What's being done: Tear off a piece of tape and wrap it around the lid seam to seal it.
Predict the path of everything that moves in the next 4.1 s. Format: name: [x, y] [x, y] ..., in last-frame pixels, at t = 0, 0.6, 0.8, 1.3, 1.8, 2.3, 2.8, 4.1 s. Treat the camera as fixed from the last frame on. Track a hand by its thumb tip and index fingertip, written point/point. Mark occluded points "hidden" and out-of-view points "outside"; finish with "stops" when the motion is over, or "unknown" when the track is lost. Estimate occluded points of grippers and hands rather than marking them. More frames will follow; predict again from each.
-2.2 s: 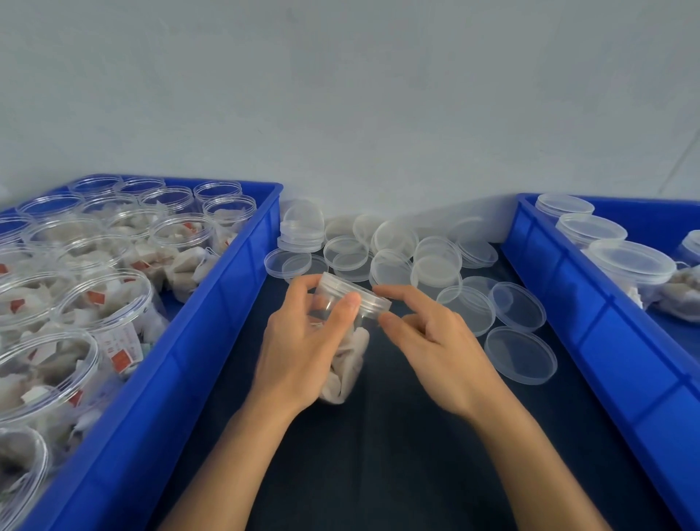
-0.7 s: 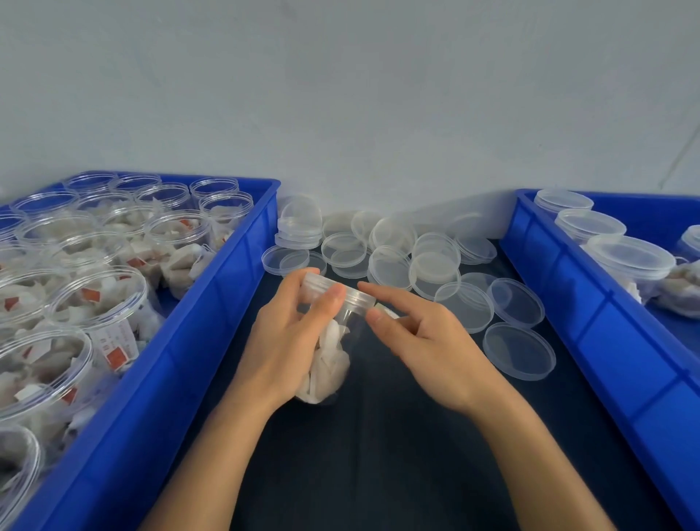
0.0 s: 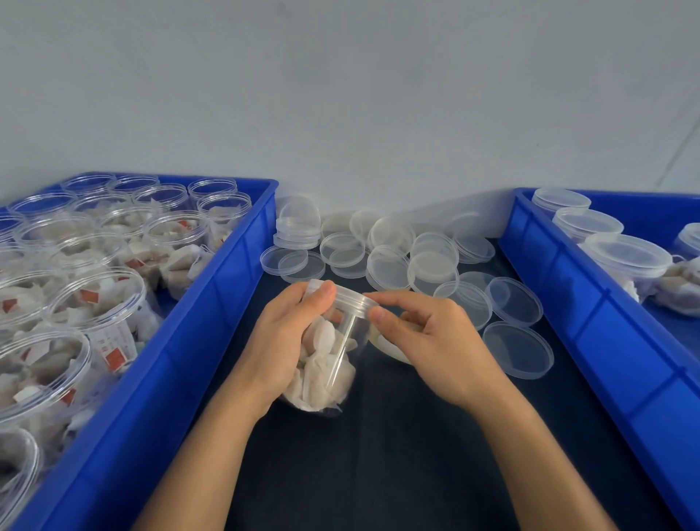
clear plastic cup of tea bags: [326, 348] [329, 344] [331, 335] [324, 344] [322, 342] [319, 340] [311, 341] [310, 341]
roll of clear tape: [396, 342] [398, 336] [392, 333] [387, 329] [383, 325] [392, 335] [399, 330] [397, 333]
left hand: [330, 281]/[347, 297] [339, 288]/[323, 267] [358, 298]/[323, 260] [332, 287]/[328, 288] [350, 299]/[322, 263] [343, 298]/[313, 256] [350, 297]/[308, 266] [348, 296]/[309, 265]
right hand: [375, 307]/[358, 297] [372, 308]/[361, 292] [367, 304]/[354, 296] [373, 302]/[362, 303] [377, 309]/[360, 303] [365, 316]/[381, 355] [368, 311]/[409, 347] [370, 313]/[405, 350]

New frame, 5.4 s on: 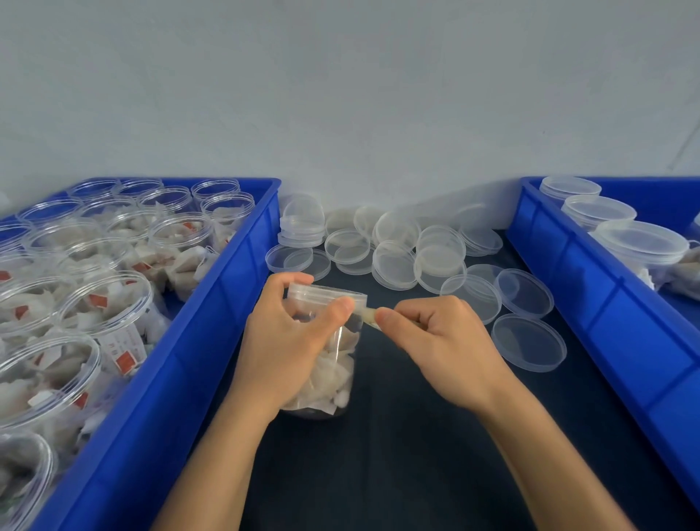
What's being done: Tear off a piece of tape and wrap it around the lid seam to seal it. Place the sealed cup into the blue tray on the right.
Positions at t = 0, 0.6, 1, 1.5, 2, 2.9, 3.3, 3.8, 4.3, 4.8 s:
clear plastic cup of tea bags: [324, 350] [308, 351] [337, 368] [339, 369] [339, 370] [373, 342] [414, 288] [540, 145] [583, 150] [568, 155]
roll of clear tape: [402, 324] [453, 304] [417, 340] [402, 335] stops
left hand: [345, 304]/[318, 279] [294, 280]/[358, 307] [335, 301]/[347, 285] [345, 305]/[347, 302] [351, 310]/[348, 305] [403, 355]/[359, 262] [420, 340]/[372, 259] [530, 177]/[506, 150] [539, 181]/[557, 167] [513, 189]/[506, 162]
right hand: [377, 310]/[429, 336] [474, 272]/[491, 320] [385, 330]/[402, 357] [375, 355]/[402, 368] [362, 308]/[340, 297] [350, 342]/[358, 263] [391, 274]/[406, 216] [516, 99]/[535, 84] [571, 107]/[589, 100] [556, 103]/[576, 78]

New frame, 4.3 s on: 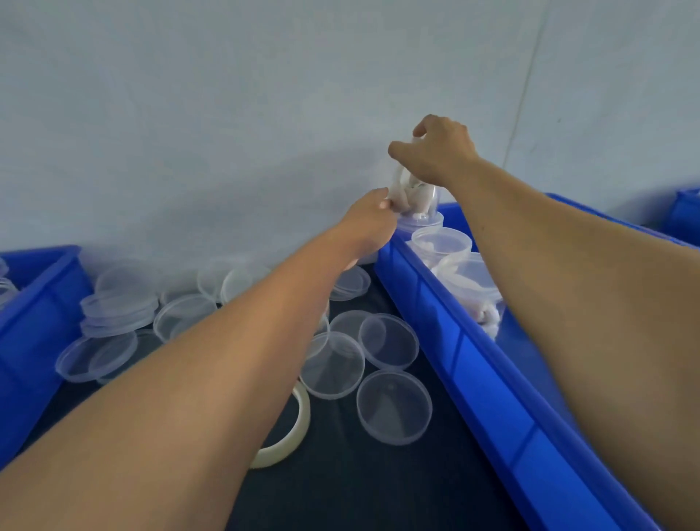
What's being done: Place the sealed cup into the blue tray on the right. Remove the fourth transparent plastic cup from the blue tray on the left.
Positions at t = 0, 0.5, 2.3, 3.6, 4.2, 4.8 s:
clear plastic cup of tea bags: [415, 186] [396, 191] stops
clear plastic cup of tea bags: hidden hidden outside [65, 435] [49, 442] [93, 441]
translucent round plastic lid: [240, 336] [240, 336] [240, 336] [236, 338] [243, 327] [153, 353]
left hand: [382, 220]/[398, 203] [353, 235]/[346, 203] [19, 425]/outside [132, 426]/[41, 392] [127, 433]/[20, 401] [160, 450]/[54, 376]
right hand: [396, 144]/[414, 136] [375, 143]/[390, 116] outside [234, 369]/[232, 360] [212, 328]/[211, 332] [170, 308]/[145, 318]

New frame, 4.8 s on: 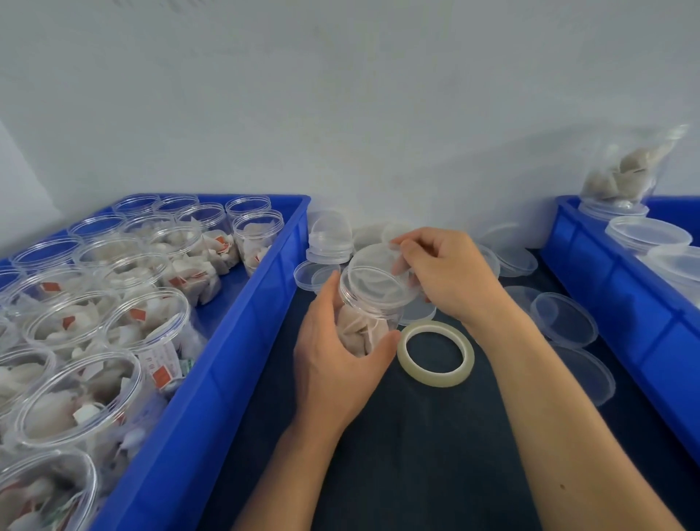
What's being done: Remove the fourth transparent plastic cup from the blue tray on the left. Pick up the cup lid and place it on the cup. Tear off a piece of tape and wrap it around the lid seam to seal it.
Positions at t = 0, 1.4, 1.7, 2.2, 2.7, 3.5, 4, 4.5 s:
roll of clear tape: [435, 354] [435, 354] [435, 354] [435, 354] [435, 354] [435, 354] [435, 354] [428, 324]
clear plastic cup of tea bags: [366, 315] [374, 328] [371, 329] [376, 333] [382, 334] [379, 343] [337, 319] [358, 316]
translucent round plastic lid: [383, 275] [386, 299] [380, 301] [389, 303] [394, 303] [388, 297] [335, 287] [357, 285]
left hand: [399, 336]/[339, 271] [404, 349]/[369, 274] [397, 349]/[367, 276] [404, 355]/[371, 286] [400, 357]/[377, 286] [414, 350]/[383, 299] [380, 315]/[318, 282] [392, 325]/[322, 266]
right hand: [409, 242]/[392, 246] [390, 306]/[371, 268] [382, 307]/[359, 266] [397, 329]/[355, 277] [391, 338]/[358, 280] [354, 309]/[381, 295] [403, 281]/[419, 307] [410, 324]/[421, 330]

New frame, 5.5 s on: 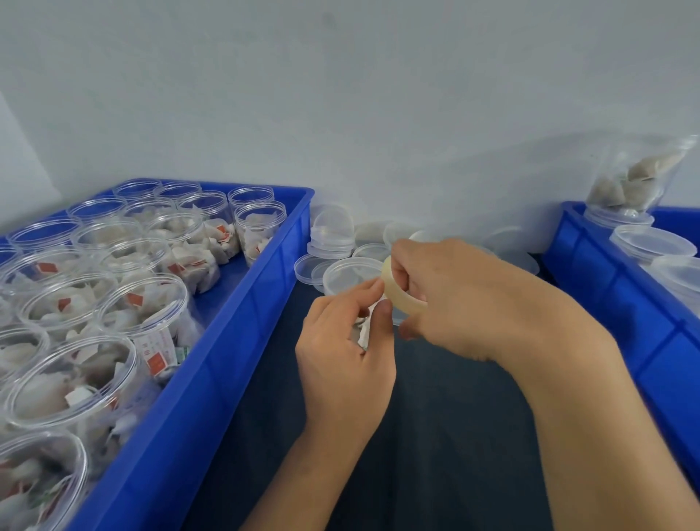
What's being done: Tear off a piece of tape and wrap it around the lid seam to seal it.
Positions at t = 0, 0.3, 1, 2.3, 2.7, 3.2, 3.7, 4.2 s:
roll of clear tape: [411, 289] [399, 278] [385, 284] [385, 286] [383, 280] [392, 289] [413, 292] hidden
left hand: [383, 302]/[380, 287] [387, 302]/[374, 283] [373, 295]/[368, 290] [365, 301]/[373, 308] [370, 293]/[361, 288] [360, 292]/[371, 295] [375, 299]/[381, 300] [376, 307]/[386, 318]
right hand: [394, 323]/[407, 289] [400, 308]/[401, 284] [387, 308]/[387, 288] [384, 308]/[396, 298] [378, 311]/[392, 290] [363, 316]/[378, 287] [387, 302]/[384, 293] [385, 306]/[398, 295]

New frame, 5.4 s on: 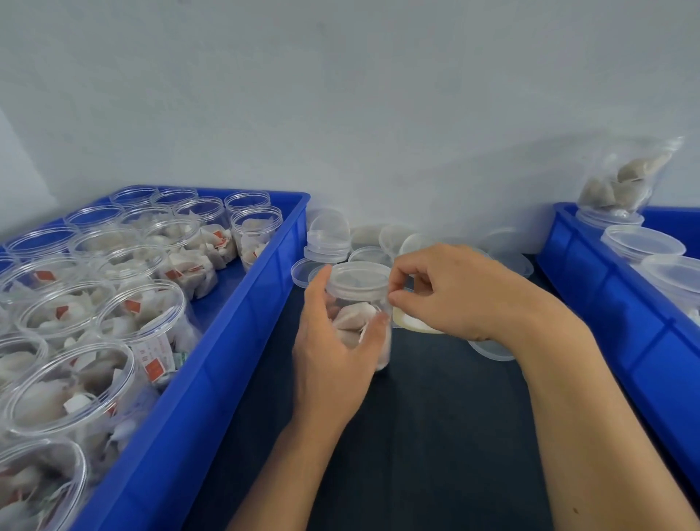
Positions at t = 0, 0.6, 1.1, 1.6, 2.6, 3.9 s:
roll of clear tape: [421, 311] [426, 317] [423, 319] [419, 323] [401, 292] [411, 298]
clear plastic cup of tea bags: [359, 317] [358, 329] [356, 334] [352, 337] [326, 331] [348, 336]
translucent round plastic lid: [360, 278] [360, 287] [357, 287] [354, 288] [327, 283] [347, 286]
left hand: [386, 314]/[331, 262] [388, 308]/[329, 258] [380, 297]/[333, 264] [355, 294]/[335, 276] [334, 279]/[298, 266] [347, 284]/[322, 268]
right hand: [394, 292]/[399, 301] [387, 287]/[399, 295] [385, 287]/[399, 295] [360, 286]/[396, 281] [378, 284]/[402, 303] [383, 284]/[414, 311]

